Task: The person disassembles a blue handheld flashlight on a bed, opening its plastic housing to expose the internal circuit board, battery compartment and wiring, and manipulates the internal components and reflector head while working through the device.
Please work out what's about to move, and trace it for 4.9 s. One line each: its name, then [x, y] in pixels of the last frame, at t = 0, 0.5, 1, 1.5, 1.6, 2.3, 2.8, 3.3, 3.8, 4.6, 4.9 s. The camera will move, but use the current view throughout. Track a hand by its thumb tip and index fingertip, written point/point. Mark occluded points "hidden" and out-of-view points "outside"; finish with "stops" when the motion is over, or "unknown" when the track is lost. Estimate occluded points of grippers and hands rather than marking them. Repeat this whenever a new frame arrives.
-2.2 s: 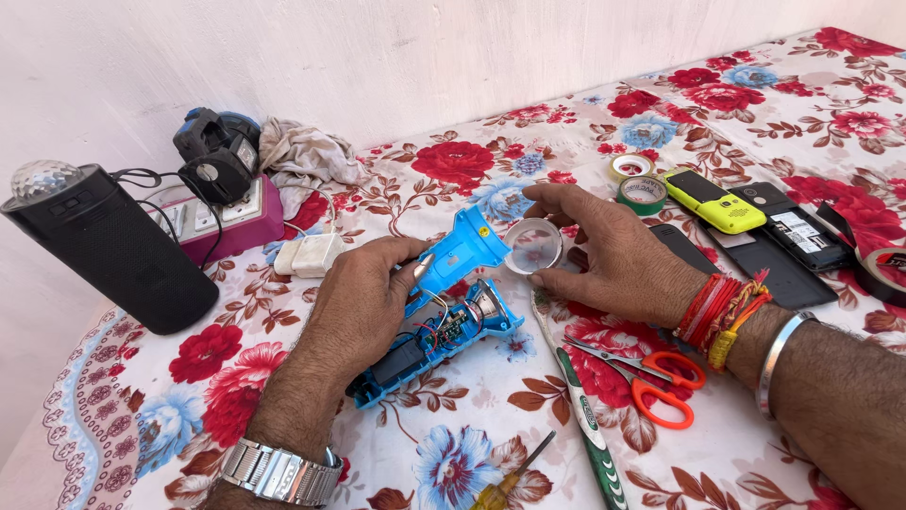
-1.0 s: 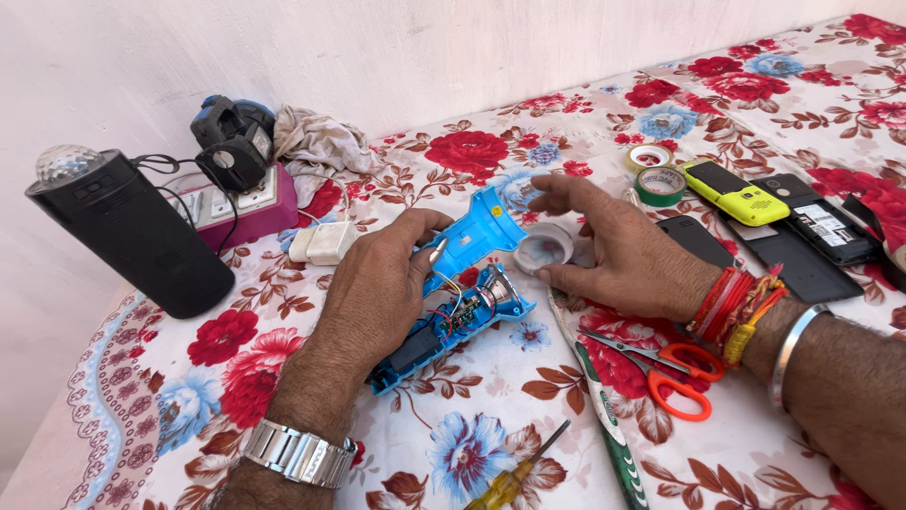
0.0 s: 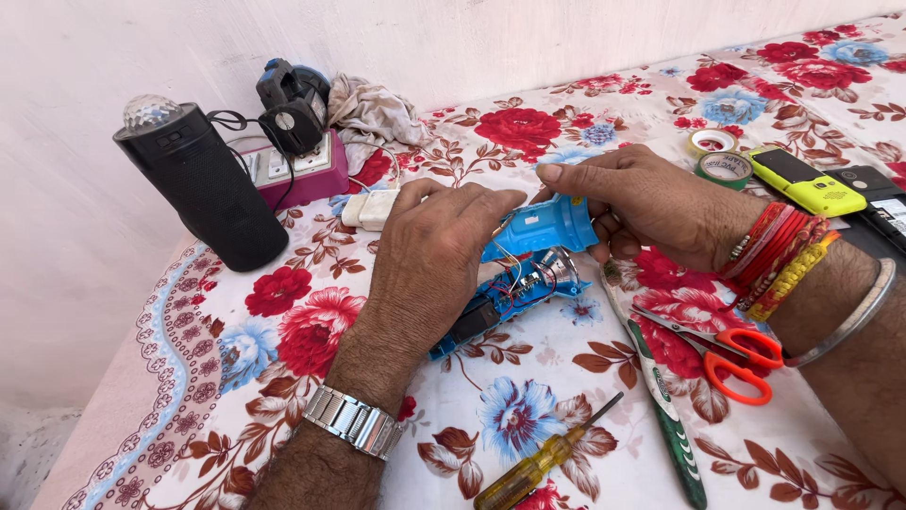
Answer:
blue flashlight body half with circuit board and reflector: [507, 300] [507, 300] [507, 281] [495, 282] [494, 285] [501, 284] [494, 280] [480, 278] stops
blue flashlight cover half: [527, 231] [498, 228] [490, 242] [496, 243] [496, 247] [500, 257] [490, 255] [482, 245] [482, 250] [473, 248] [466, 249]
green and white toothbrush: [655, 380] [655, 380] [655, 380] [655, 380] [655, 380] [655, 380] [655, 380] [705, 389] [705, 388] [720, 429] [720, 429]
left hand: [516, 259]/[516, 197] [475, 372]/[405, 293] [472, 336]/[437, 315] [469, 319]/[426, 259] [467, 321]/[413, 247] [455, 323]/[436, 297] [438, 301]/[410, 255] [420, 271]/[401, 239] [422, 281]/[405, 242] [404, 267]/[398, 241] [397, 270]/[391, 245]
right hand: [548, 168]/[566, 229] [551, 170]/[542, 204] [551, 226]/[524, 195] [558, 254]/[534, 205] [560, 260]/[536, 207] [556, 280]/[529, 218] [536, 273]/[502, 227] [531, 264]/[495, 226] [537, 274]/[498, 231] [541, 243]/[507, 219] [534, 242]/[501, 230]

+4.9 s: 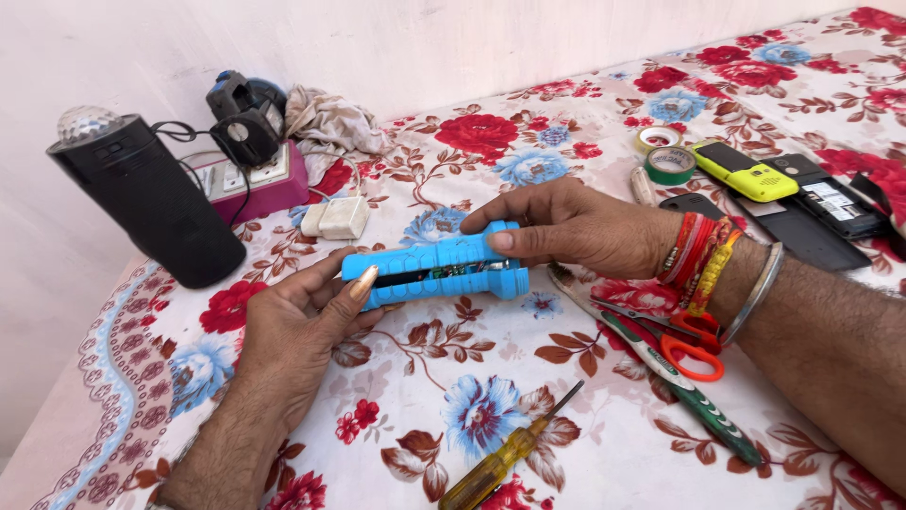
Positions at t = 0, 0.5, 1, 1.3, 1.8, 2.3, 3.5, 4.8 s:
blue flashlight body half with circuit board and reflector: [442, 283] [440, 292] [396, 277] [414, 269] [415, 281] [411, 281] [425, 283] [431, 287]
blue flashlight cover half: [432, 255] [435, 265] [396, 244] [421, 244] [418, 255] [415, 254] [446, 235] [449, 250]
left hand: [362, 280]/[357, 256] [359, 282]/[357, 261] [336, 244]/[366, 237] [367, 202]/[421, 217] [346, 211]/[442, 229] [341, 223]/[428, 234] [360, 270]/[399, 260] [384, 262]/[420, 271]
right hand: [497, 244]/[465, 234] [495, 323]/[451, 248] [448, 328]/[424, 232] [461, 330]/[442, 235] [481, 298]/[447, 249] [479, 292]/[451, 251] [507, 226]/[496, 209] [518, 284]/[491, 271]

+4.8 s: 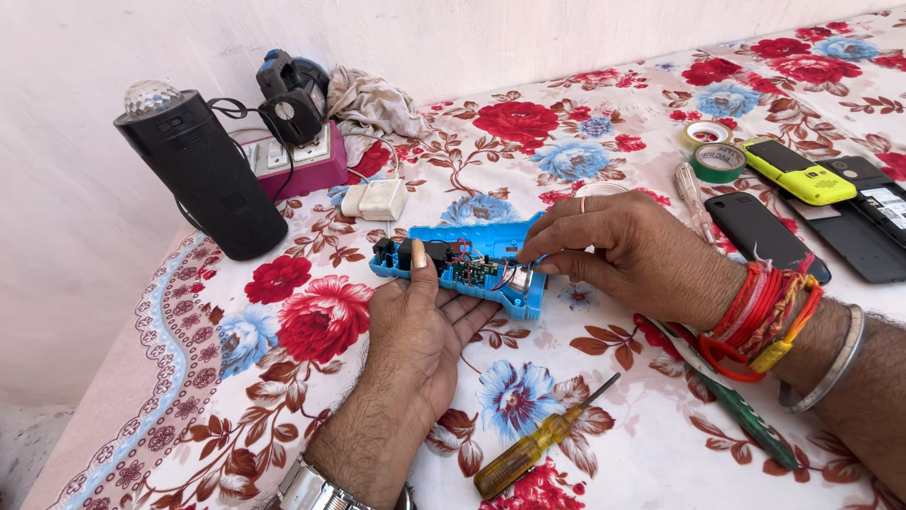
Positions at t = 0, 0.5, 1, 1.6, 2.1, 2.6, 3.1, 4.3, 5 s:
blue flashlight cover half: [481, 237] [483, 239] [488, 239] [489, 242] [488, 240] [502, 244] [503, 240] [463, 243] [480, 237]
left hand: [418, 245]/[450, 256] [417, 243]/[454, 259] [439, 238]/[457, 256] [448, 244]/[459, 256] [447, 243]/[462, 253] [444, 243]/[461, 249] [445, 245]/[455, 249] [432, 247]/[457, 243] [440, 227]/[450, 233]
right hand: [549, 274]/[524, 259] [543, 269]/[524, 256] [530, 282]/[515, 270] [544, 280]/[519, 266] [557, 281]/[513, 272] [570, 202]/[558, 171] [550, 256]/[573, 229] [550, 287]/[512, 263] [520, 298]/[499, 221]

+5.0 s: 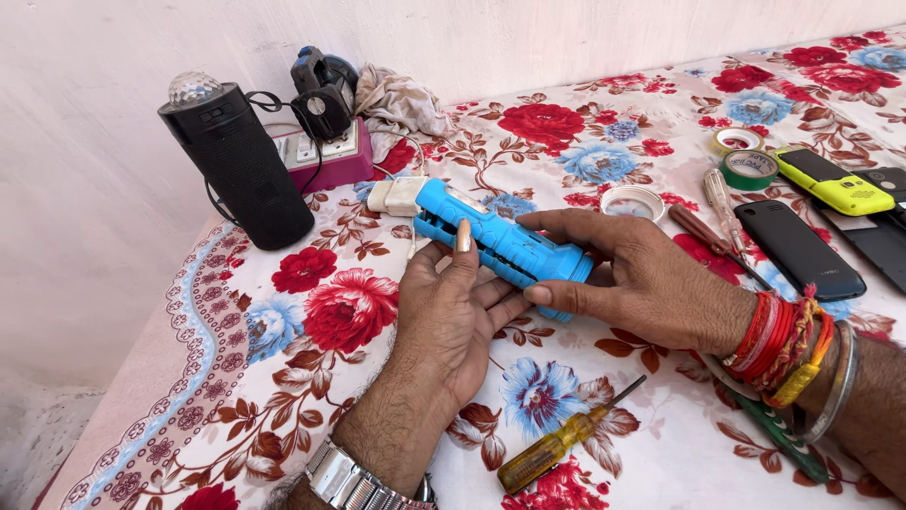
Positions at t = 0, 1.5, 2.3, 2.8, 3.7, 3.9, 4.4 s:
blue flashlight body half with circuit board and reflector: [493, 262] [519, 273] [523, 302] [539, 290] [551, 284] [533, 284] [517, 279]
blue flashlight cover half: [503, 237] [518, 250] [545, 272] [558, 266] [573, 265] [553, 262] [537, 256]
left hand: [464, 225]/[472, 232] [509, 294]/[494, 230] [569, 326]/[520, 233] [603, 306]/[556, 226] [623, 273]/[591, 227] [592, 258]/[568, 226] [604, 281]/[569, 209]
right hand: [541, 298]/[521, 222] [550, 286]/[519, 226] [543, 290]/[511, 233] [532, 303]/[501, 234] [530, 290]/[502, 253] [531, 288]/[507, 255] [549, 284]/[528, 218]

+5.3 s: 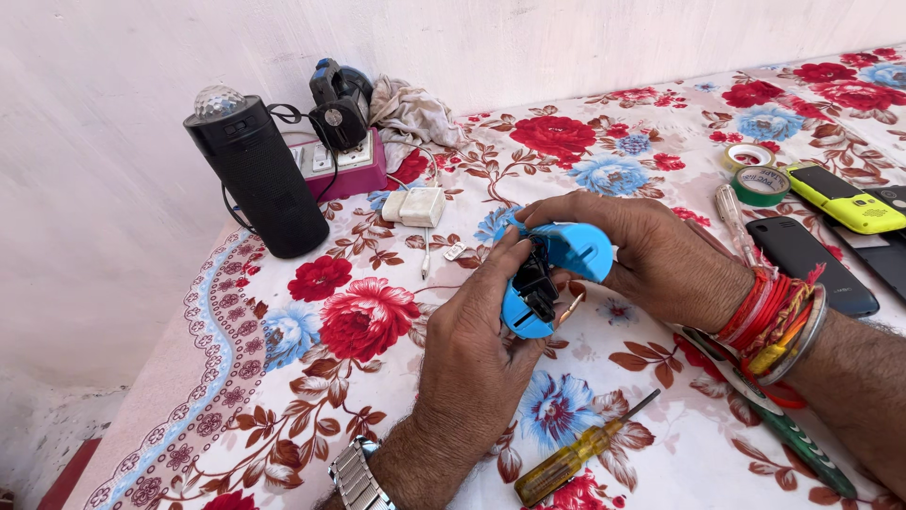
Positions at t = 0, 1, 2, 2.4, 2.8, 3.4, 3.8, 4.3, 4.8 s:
blue flashlight body half with circuit board and reflector: [528, 290] [513, 269] [505, 299] [499, 286] [484, 283] stops
blue flashlight cover half: [569, 248] [558, 271] [604, 236] [599, 234] [592, 224] [582, 221] stops
left hand: [554, 326]/[518, 239] [547, 293]/[510, 231] [526, 328]/[497, 275] [505, 315]/[465, 271] [506, 308]/[444, 249] [500, 304]/[460, 270] [496, 305]/[461, 271] [493, 301]/[460, 264] [502, 310]/[462, 265]
right hand: [558, 279]/[528, 219] [575, 270]/[542, 229] [493, 312]/[474, 285] [489, 293]/[473, 273] [491, 280]/[479, 266] [488, 267]/[477, 256] [490, 265]/[475, 247] [482, 265]/[470, 248] [490, 270]/[474, 254]

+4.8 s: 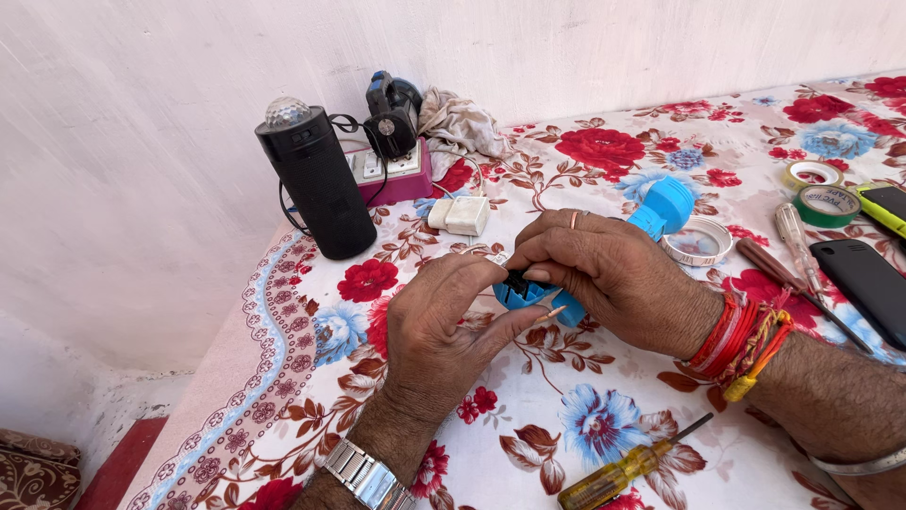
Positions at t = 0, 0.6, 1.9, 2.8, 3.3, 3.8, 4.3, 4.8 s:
blue flashlight body half with circuit board and reflector: [527, 288] [539, 273] [543, 278] [539, 268] [538, 269] [533, 272] [535, 279] [558, 277]
blue flashlight cover half: [634, 232] [665, 243] [689, 263] [667, 257] [661, 256] [673, 248] [662, 249] [686, 261]
left hand: [543, 320]/[505, 274] [541, 305]/[508, 258] [541, 305]/[510, 255] [539, 304]/[509, 260] [540, 303]/[509, 257] [537, 302]/[509, 256] [542, 309]/[517, 275] [547, 319]/[511, 268]
right hand: [533, 279]/[517, 263] [537, 275]/[519, 252] [534, 279]/[527, 260] [578, 316]/[536, 281] [568, 309]/[534, 274] [553, 323]/[552, 290] [543, 313]/[536, 286] [548, 294]/[526, 244]

